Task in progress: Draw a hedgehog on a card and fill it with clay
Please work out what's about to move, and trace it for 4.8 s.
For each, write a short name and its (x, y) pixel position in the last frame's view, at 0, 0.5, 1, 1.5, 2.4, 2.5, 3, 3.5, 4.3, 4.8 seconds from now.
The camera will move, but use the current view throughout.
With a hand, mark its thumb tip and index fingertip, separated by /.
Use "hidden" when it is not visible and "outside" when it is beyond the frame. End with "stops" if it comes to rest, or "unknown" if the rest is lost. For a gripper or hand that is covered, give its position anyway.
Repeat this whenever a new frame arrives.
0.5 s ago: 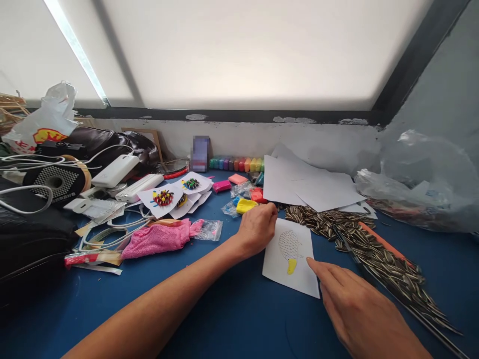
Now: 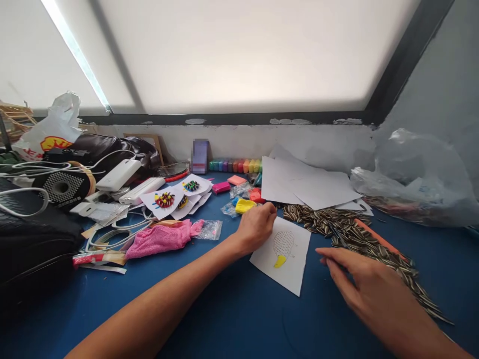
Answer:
white card with hedgehog drawing: (283, 253) (281, 253) (300, 279) (298, 281) stops
left hand: (273, 215)/(275, 217) (261, 221)/(267, 223) (284, 236)/(290, 242) (285, 238)/(287, 240) (291, 235)/(288, 240) (291, 235)/(288, 240) (292, 235)/(288, 241) (298, 236)/(292, 241) (283, 299)/(281, 263) (283, 298)/(280, 264)
right hand: (331, 257)/(315, 250) (307, 282)/(282, 269) (330, 250)/(319, 243) (314, 258)/(311, 267) (312, 293)/(288, 284) (310, 294)/(288, 285) (307, 298)/(287, 283) (305, 298)/(286, 286) (303, 299)/(286, 286) (301, 295)/(287, 280)

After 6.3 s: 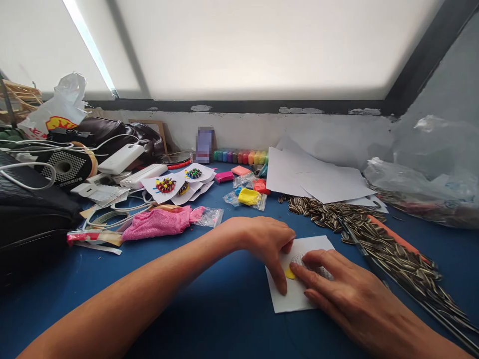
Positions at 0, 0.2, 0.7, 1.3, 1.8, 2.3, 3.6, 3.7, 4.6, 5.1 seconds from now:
right hand: (308, 288)/(292, 275) (307, 286)/(292, 274) (311, 290)/(293, 274) (315, 296)/(291, 276) (307, 309)/(286, 280) (311, 296)/(291, 275) (308, 296)/(288, 267) (306, 300)/(288, 262) (312, 294)/(294, 277) (307, 300)/(284, 280)

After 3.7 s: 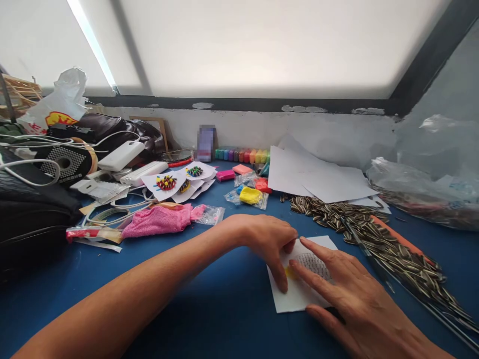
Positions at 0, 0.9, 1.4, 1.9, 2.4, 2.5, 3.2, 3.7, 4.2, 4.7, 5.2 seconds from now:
left hand: (286, 290)/(286, 255) (285, 288)/(285, 255) (285, 287)/(286, 255) (279, 283)/(287, 254) (281, 284)/(285, 254) (278, 287)/(285, 254) (273, 270)/(280, 253) (274, 269)/(280, 254) (273, 269)/(281, 254) (273, 269)/(281, 254) (298, 255)/(288, 242)
right hand: (309, 300)/(290, 262) (315, 295)/(297, 277) (309, 301)/(287, 279) (311, 298)/(290, 277) (306, 305)/(289, 262) (306, 304)/(292, 257) (313, 300)/(294, 268) (291, 310)/(278, 269) (300, 285)/(285, 261) (296, 290)/(281, 264) (334, 263)/(319, 243)

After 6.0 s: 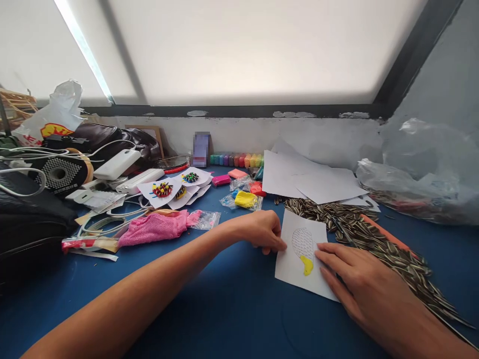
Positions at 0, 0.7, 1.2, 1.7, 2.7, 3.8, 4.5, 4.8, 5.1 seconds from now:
left hand: (284, 251)/(273, 252) (318, 230)/(315, 247) (337, 257)/(323, 259) (328, 258)/(329, 259) (330, 261)/(328, 261) (306, 240)/(300, 243) (305, 239)/(301, 243) (305, 239)/(301, 243) (305, 247)/(303, 250)
right hand: (325, 264)/(314, 256) (329, 258)/(312, 242) (324, 258)/(320, 264) (322, 261)/(320, 262) (327, 258)/(320, 264) (327, 276)/(305, 270) (328, 281)/(304, 272) (334, 284)/(305, 273) (337, 287)/(305, 272)

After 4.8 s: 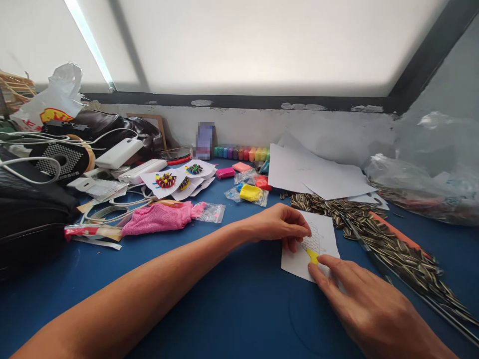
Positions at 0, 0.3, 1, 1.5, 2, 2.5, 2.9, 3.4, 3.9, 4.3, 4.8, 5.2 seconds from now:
left hand: (314, 235)/(309, 238) (314, 243)/(311, 245) (314, 245)/(312, 249) (314, 245)/(312, 248) (315, 247)/(312, 249) (313, 246)/(312, 249) (312, 246)/(311, 251) (309, 246)/(313, 251) (312, 247)/(313, 251) (311, 246)/(313, 251) (310, 244)/(315, 246) (318, 238)/(310, 244)
right hand: (346, 281)/(313, 269) (348, 284)/(313, 268) (351, 289)/(311, 269) (349, 282)/(313, 266) (350, 287)/(312, 267) (352, 277)/(311, 263) (350, 280)/(317, 261) (353, 286)/(313, 272) (356, 285)/(315, 266) (353, 284)/(309, 260) (354, 277)/(311, 251) (350, 274)/(310, 252)

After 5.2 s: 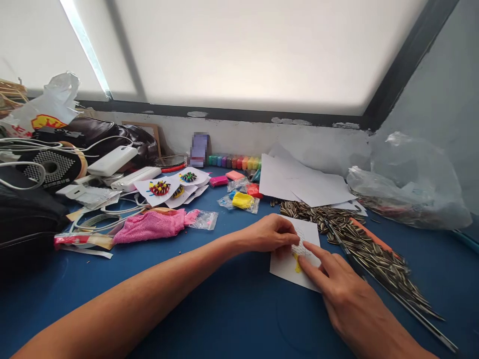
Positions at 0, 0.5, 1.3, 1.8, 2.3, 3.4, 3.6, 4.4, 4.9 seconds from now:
white card with hedgehog drawing: (296, 252) (290, 251) (294, 261) (307, 278) (308, 273) (302, 275) (302, 270) (296, 277) (296, 277)
left hand: (302, 243)/(295, 248) (278, 217)/(285, 221) (289, 213)/(294, 218) (310, 237)/(311, 244) (282, 234)/(286, 238) (289, 244)/(291, 239) (291, 239)/(293, 237) (334, 241)/(339, 239) (244, 206)/(247, 194)
right hand: (330, 275)/(296, 256) (326, 280)/(300, 258) (335, 257)/(318, 243) (329, 259)/(312, 239) (322, 249)/(317, 236) (331, 250)/(336, 258) (336, 249)/(339, 265) (324, 251)/(320, 263) (318, 256)/(319, 263)

